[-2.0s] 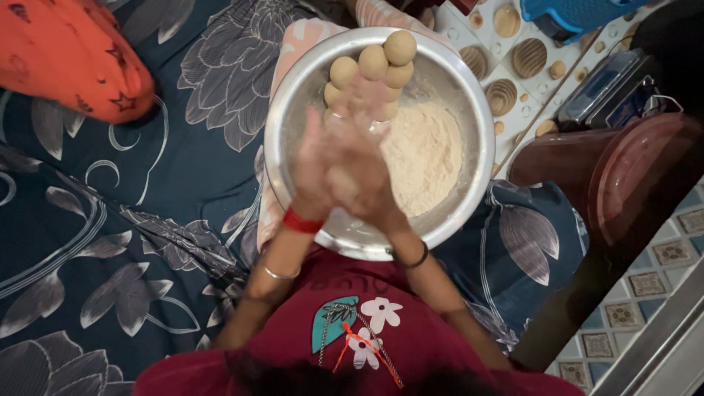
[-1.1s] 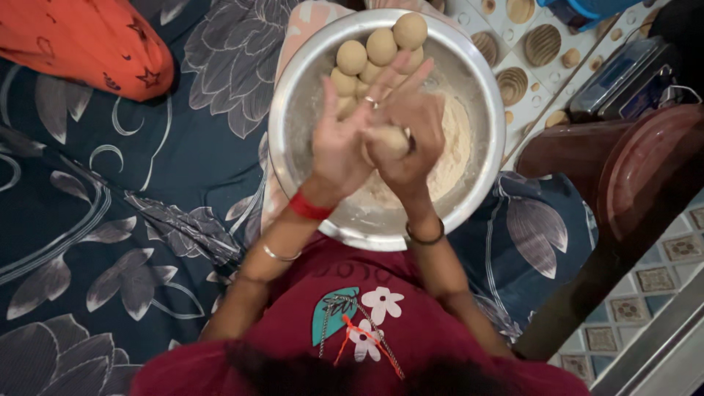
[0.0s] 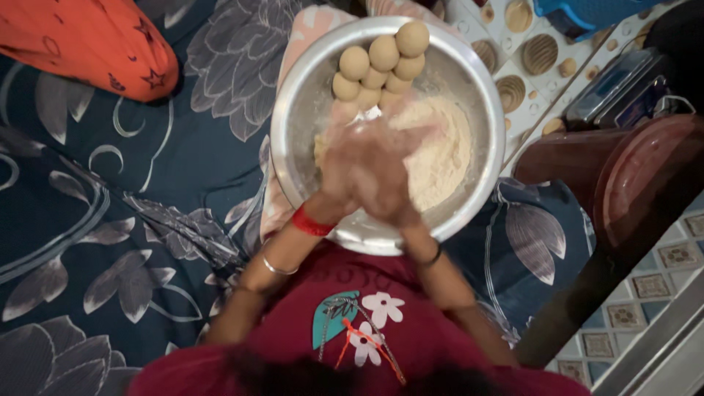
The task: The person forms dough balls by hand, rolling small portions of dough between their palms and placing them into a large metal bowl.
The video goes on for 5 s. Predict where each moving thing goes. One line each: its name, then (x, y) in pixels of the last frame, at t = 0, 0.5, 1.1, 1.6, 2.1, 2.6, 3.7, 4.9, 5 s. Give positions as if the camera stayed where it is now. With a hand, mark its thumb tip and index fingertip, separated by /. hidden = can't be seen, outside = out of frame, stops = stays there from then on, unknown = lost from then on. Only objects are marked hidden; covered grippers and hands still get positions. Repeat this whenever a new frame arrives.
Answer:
smooth round dough ball: (364, 181) hidden hidden (349, 177) (370, 155) (385, 135) (350, 141) (323, 164) (327, 161)
left hand: (343, 125)/(381, 115) (326, 109)/(385, 128) (354, 119)/(399, 89) (415, 137)/(434, 98) (346, 90)/(417, 79) (313, 117)/(356, 52) (246, 103)/(265, 33) (341, 211)/(363, 145) (326, 214)/(358, 127)
right hand: (336, 175)/(330, 152) (334, 164)/(342, 156) (321, 170)/(322, 154) (346, 162)/(337, 152) (340, 159)/(368, 122) (431, 105)/(402, 50) (368, 170)/(334, 134) (330, 193)/(320, 161) (334, 185)/(322, 161)

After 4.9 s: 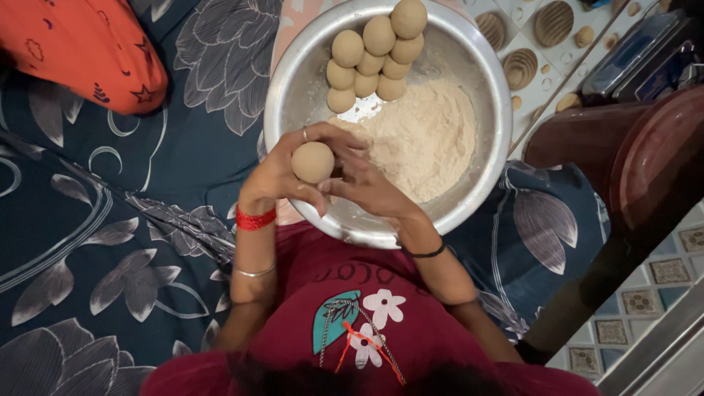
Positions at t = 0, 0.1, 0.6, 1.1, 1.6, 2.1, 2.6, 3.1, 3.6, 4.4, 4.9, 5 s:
smooth round dough ball: (312, 162) (316, 159) (333, 101) (295, 71) (379, 134) (374, 143) (369, 153) (364, 163) (373, 136) (343, 160) (352, 148) (359, 127)
left hand: (330, 211)/(351, 141) (312, 216)/(342, 124) (372, 115)/(352, 97) (305, 71)/(301, 59) (356, 125)/(386, 95) (361, 79)/(402, 66) (328, 76)/(408, 60) (322, 80)/(385, 58) (332, 74)/(407, 68) (341, 81)/(414, 71) (303, 71)/(373, 51) (328, 69)/(390, 60)
right hand: (323, 191)/(312, 157) (327, 182)/(315, 157) (344, 149)/(344, 144) (317, 181)/(341, 130) (397, 106)/(366, 110) (362, 126)/(374, 81) (320, 171)/(320, 145) (343, 149)/(347, 140) (343, 126)/(356, 116) (314, 157)/(323, 151) (331, 138)/(338, 130) (331, 134)/(338, 124)

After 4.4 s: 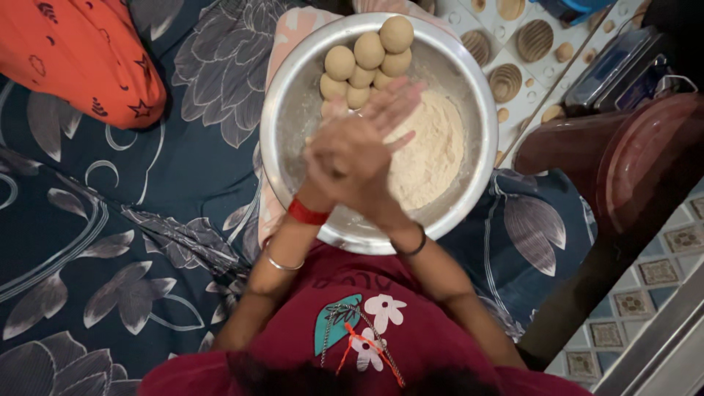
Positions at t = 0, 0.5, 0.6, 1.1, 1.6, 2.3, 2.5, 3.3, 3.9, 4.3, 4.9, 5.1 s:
smooth round dough ball: (339, 164) (348, 152) (354, 132) (325, 143) (369, 116) (324, 118) (310, 111) (309, 102) (315, 103) stops
left hand: (336, 88)/(406, 78) (299, 79)/(367, 59) (323, 76)/(383, 67) (296, 86)/(340, 61) (244, 104)/(247, 108) (244, 100)/(265, 135) (243, 100)/(263, 135) (243, 99)/(260, 134) (318, 109)/(313, 107) (304, 103)/(301, 105) (319, 113)/(303, 119) (321, 116)/(304, 130)
right hand: (310, 162)/(319, 156) (326, 143)/(334, 135) (326, 139)/(334, 129) (315, 178)/(304, 144) (363, 113)/(360, 101) (328, 128)/(313, 106) (318, 118)/(302, 97) (317, 116)/(311, 107) (378, 169)/(381, 133) (396, 162)/(397, 136) (348, 177)/(348, 133) (347, 184)/(351, 133)

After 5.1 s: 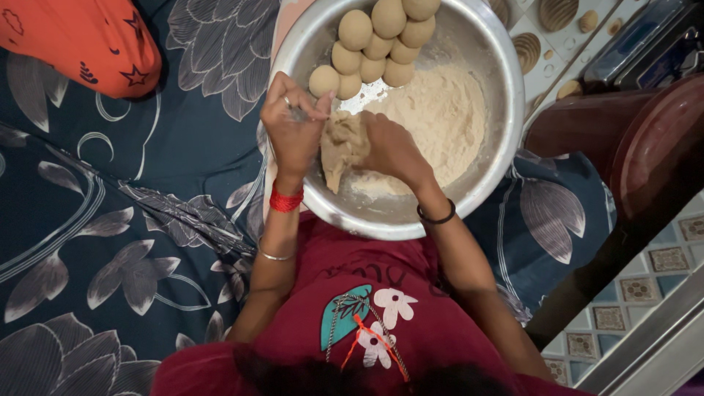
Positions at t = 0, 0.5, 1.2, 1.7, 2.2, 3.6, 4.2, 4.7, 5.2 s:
large lump of dough: (344, 143) (345, 152) (377, 128) (399, 120) (398, 127) (306, 93) (364, 145) (352, 138) (350, 140)
small dough ball: hidden hidden hidden hidden hidden (367, 106) (408, 82) (416, 89) (368, 137)
left hand: (333, 95)/(314, 110) (353, 116)/(322, 123) (356, 182)/(356, 68) (402, 167)/(398, 61) (360, 139)/(412, 107) (340, 108)/(234, 52) (369, 176)/(357, 109) (362, 170)/(339, 120) (366, 193)/(339, 131)
right hand: (355, 168)/(362, 113) (358, 167)/(362, 117) (410, 138)/(387, 108) (383, 168)/(381, 144) (399, 181)/(367, 157) (359, 122)/(381, 103) (391, 94)/(393, 84) (397, 99)/(402, 90) (360, 146)/(363, 132)

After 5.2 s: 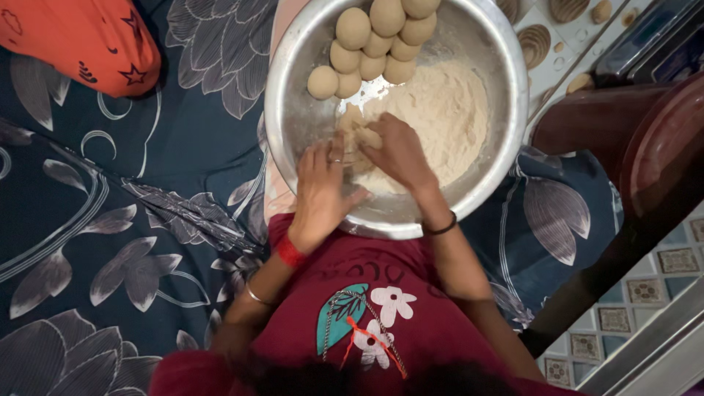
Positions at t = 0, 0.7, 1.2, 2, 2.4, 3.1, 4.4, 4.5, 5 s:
large lump of dough: (351, 141) (368, 156) stops
small dough ball: (370, 137) (417, 124) (415, 141) (378, 155) (358, 161) (396, 94) (380, 125) (379, 128) hidden
left hand: (367, 195)/(339, 132) (368, 164)/(363, 154) (345, 110)/(354, 130) (347, 105)/(398, 125) (361, 86)/(399, 121) (377, 54)/(432, 18) (348, 57)/(408, 89) (349, 80)/(423, 67) (389, 79)/(458, 63)
right hand: (362, 147)/(364, 132) (397, 134)/(413, 120) (395, 120)/(411, 144) (330, 154)/(324, 115) (325, 145)/(328, 141) (375, 65)/(382, 27) (349, 133)/(337, 112) (365, 111)/(358, 87) (378, 91)/(370, 82)

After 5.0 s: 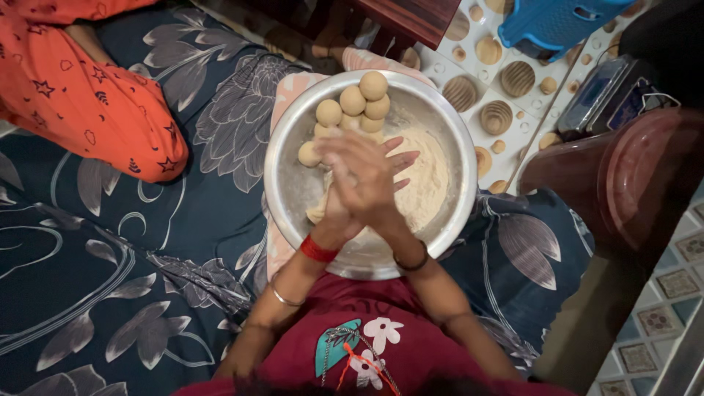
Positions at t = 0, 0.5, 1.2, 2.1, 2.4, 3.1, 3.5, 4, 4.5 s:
small dough ball: hidden hidden (338, 180) (333, 181) (338, 179) (348, 161) (350, 163) hidden hidden
left hand: (340, 150)/(393, 133) (292, 121)/(354, 93) (305, 137)/(355, 111) (336, 158)/(334, 153) (339, 150)/(340, 155) (308, 117)/(365, 104) (308, 123)/(355, 99) (310, 122)/(357, 91) (319, 141)/(347, 146)
right hand: (331, 158)/(324, 152) (305, 204)/(293, 195) (316, 170)/(311, 147) (405, 54)/(356, 32) (429, 67)/(380, 44) (359, 134)/(323, 106) (337, 132)/(333, 87) (308, 176)/(298, 154) (306, 203)/(289, 190)

